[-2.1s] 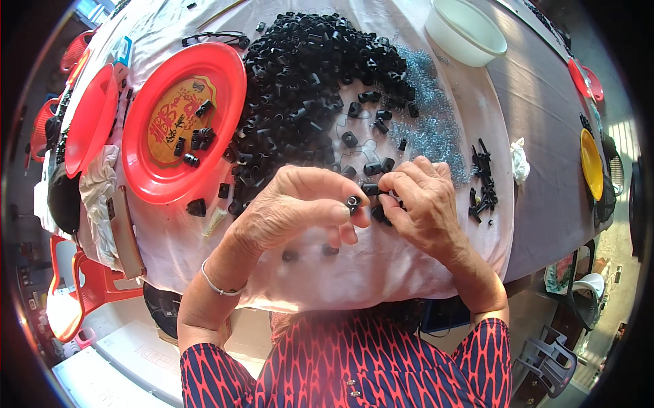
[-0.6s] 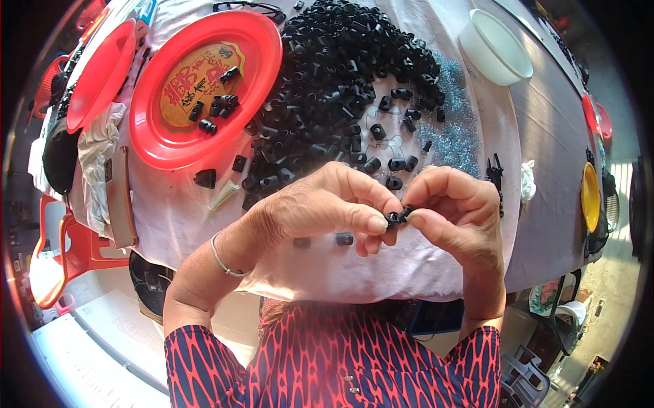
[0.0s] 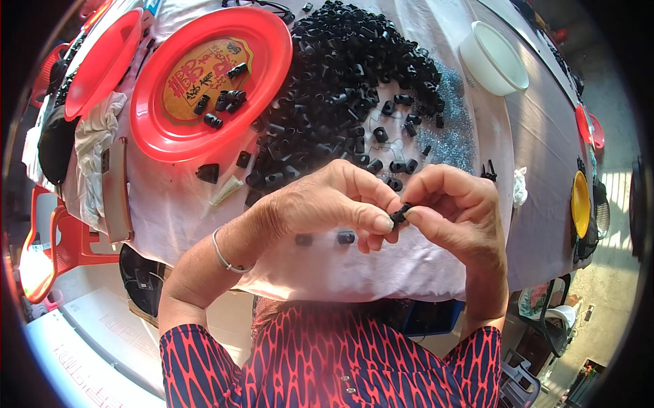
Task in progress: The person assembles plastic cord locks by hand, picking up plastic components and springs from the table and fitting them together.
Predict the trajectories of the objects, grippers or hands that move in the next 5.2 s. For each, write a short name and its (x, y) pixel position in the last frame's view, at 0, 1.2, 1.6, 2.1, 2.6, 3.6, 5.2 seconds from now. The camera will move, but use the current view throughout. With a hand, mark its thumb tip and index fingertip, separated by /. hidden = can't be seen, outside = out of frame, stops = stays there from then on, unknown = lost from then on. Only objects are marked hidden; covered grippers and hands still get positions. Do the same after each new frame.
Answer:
black cord lock body: (396, 218) (407, 216) (412, 209) (412, 202) (407, 214) (405, 218) (405, 196)
black cord lock plunger: (406, 209) (401, 208) (400, 198) (400, 192) (397, 202) (400, 204) hidden
left hand: (391, 225)/(398, 222) (391, 219)/(396, 219) (391, 207)/(406, 209) (390, 197)/(409, 198) (387, 211)/(409, 207) (389, 213)/(415, 207) (394, 197)/(397, 201)
right hand: (413, 215)/(408, 202) (407, 219)/(413, 211) (392, 227)/(410, 196) (393, 211)/(409, 184) (386, 208)/(408, 197) (389, 205)/(411, 201) (384, 195)/(407, 188)

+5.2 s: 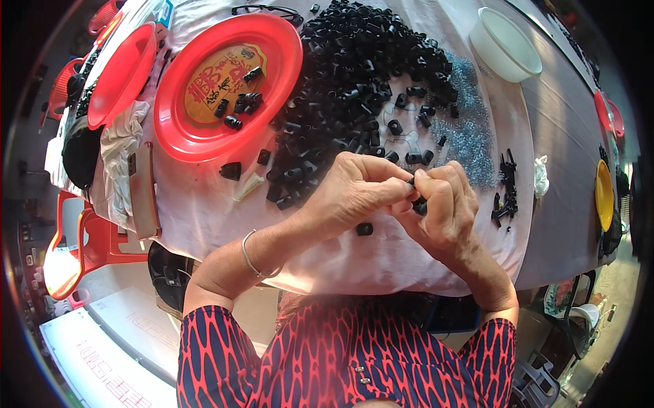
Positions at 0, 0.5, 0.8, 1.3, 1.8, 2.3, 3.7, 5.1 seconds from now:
black cord lock body: (413, 184) (417, 189) (340, 134) (242, 80) stops
black cord lock body: hidden hidden hidden hidden (364, 119) (370, 122) (392, 155) (408, 179)
left hand: (409, 188)/(413, 192) (413, 196)/(417, 184) (316, 94)/(314, 72) (330, 101)/(325, 88) (363, 110)/(365, 114) (369, 124)/(376, 116) (377, 146)/(381, 141) (398, 181)/(398, 171)
right hand: (400, 186)/(421, 178) (404, 188)/(421, 181) (456, 160)/(464, 147) (416, 166)/(419, 151) (408, 176)/(409, 169) (419, 169)/(420, 162) (410, 164)/(413, 146) (434, 180)/(433, 166)

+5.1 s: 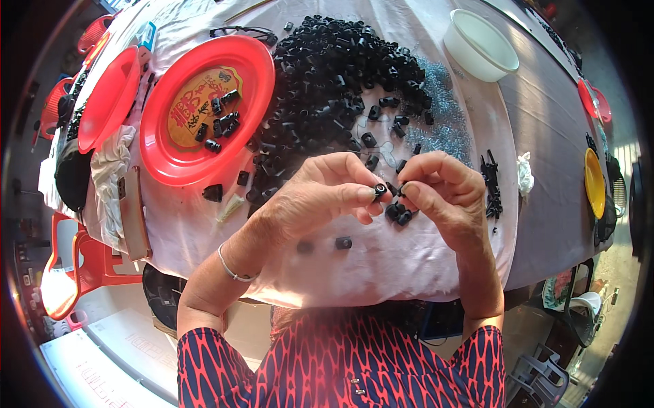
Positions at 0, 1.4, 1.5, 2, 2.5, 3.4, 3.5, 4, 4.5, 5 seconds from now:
black cord lock body: (379, 191) (385, 201) (385, 200) (383, 195) (381, 185) (389, 185) (391, 189) (387, 197) stops
black cord lock plunger: (400, 191) (392, 192) (392, 191) (384, 186) (383, 180) (394, 176) (395, 179) (391, 189) stops
left hand: (369, 193)/(369, 184) (378, 207)/(373, 197) (376, 203)/(376, 196) (375, 198)/(376, 195) (374, 187)/(373, 187) (376, 183)/(383, 180) (379, 189)/(386, 184) (381, 204)/(386, 195) (376, 205)/(385, 199) (377, 197)/(389, 197)
right hand: (405, 189)/(403, 175) (396, 195)/(392, 184) (397, 194)/(392, 183) (390, 196)/(389, 186) (384, 190)/(388, 178) (400, 176)/(397, 167) (400, 180)/(398, 172) (395, 192)/(391, 187) (394, 197)/(391, 191) (392, 196)/(394, 186)

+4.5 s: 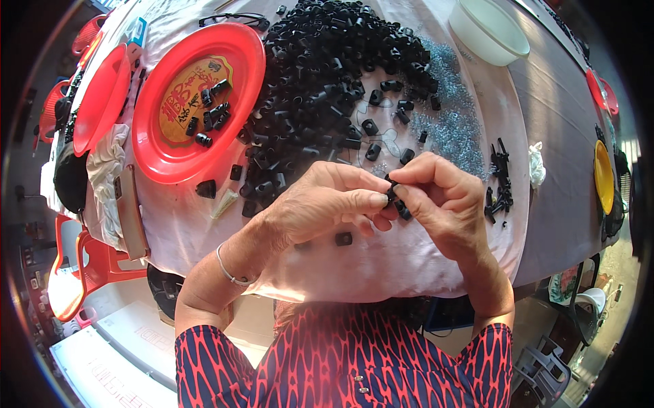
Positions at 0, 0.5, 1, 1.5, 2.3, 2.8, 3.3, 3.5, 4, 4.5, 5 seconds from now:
black cord lock body: (390, 196) (392, 192) (393, 190) (396, 184) (394, 178) (391, 175) (388, 171) (387, 170) (385, 182) (384, 196) (387, 198)
left hand: (381, 198)/(391, 191) (382, 189)/(395, 189) (383, 184)/(404, 186) (387, 184)/(397, 186) (388, 178)/(393, 184) (388, 173)/(388, 180) (388, 172)/(382, 174) (386, 172)/(385, 175) (378, 169)/(381, 180) (381, 184)/(387, 195) (383, 197)/(388, 202)
right hand: (400, 189)/(397, 182) (398, 188)/(401, 177) (392, 204)/(403, 168) (392, 192)/(405, 167) (389, 190)/(402, 164) (382, 185)/(393, 159) (371, 184)/(390, 155) (374, 184)/(392, 156) (377, 180)/(388, 162) (376, 197)/(393, 180) (380, 198)/(394, 183)

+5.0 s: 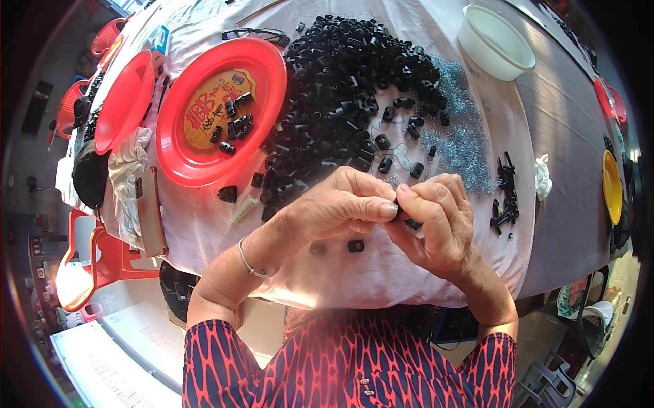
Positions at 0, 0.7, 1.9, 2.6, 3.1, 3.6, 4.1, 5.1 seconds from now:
black cord lock body: hidden (348, 146) (375, 184) (386, 187) (349, 139) (352, 142) (352, 141) (396, 215)
left hand: (393, 207)/(397, 212) (336, 164)/(348, 152) (378, 197)/(376, 186) (387, 196)/(384, 181) (350, 147)/(347, 133) (351, 149)/(349, 138) (353, 152)/(353, 135) (396, 226)/(402, 206)
right hand: (390, 208)/(403, 194) (424, 184)/(430, 157) (408, 184)/(408, 160) (375, 127)/(371, 109) (409, 229)/(399, 218) (398, 158)/(391, 147) (383, 169)/(382, 156) (430, 188)/(432, 178)

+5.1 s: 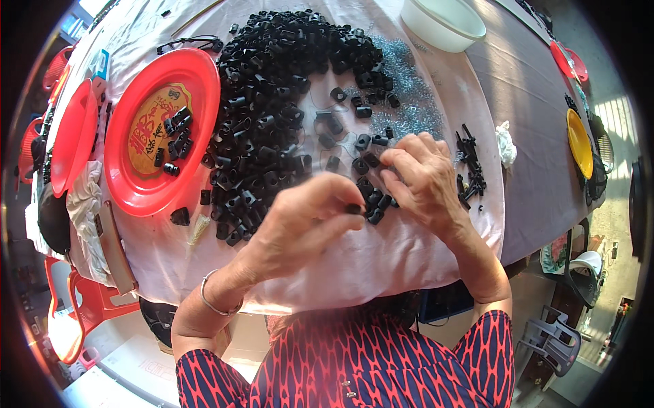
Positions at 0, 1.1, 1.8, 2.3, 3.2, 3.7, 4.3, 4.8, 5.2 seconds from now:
black cord lock body: (354, 209) hidden hidden (337, 178) (338, 175) (352, 185) (356, 189) (361, 208) (296, 151)
small metal spring: hidden (362, 184) (374, 175) (382, 167) (375, 183) (366, 188) (364, 198) (362, 206) (295, 147)
left hand: (356, 221)/(358, 200) (351, 192)/(344, 183) (341, 177)/(335, 191) (333, 174)/(345, 163) (326, 167)/(339, 161) (345, 185)/(348, 176) (352, 193)/(350, 183) (355, 214)/(358, 205) (288, 159)/(294, 145)
right hand: (387, 174)/(388, 164) (366, 198)/(369, 175) (383, 182)/(385, 155) (388, 179)/(394, 165) (379, 189)/(386, 180) (374, 193)/(379, 183) (377, 196)/(374, 178) (385, 205)/(383, 192) (402, 164)/(398, 154)

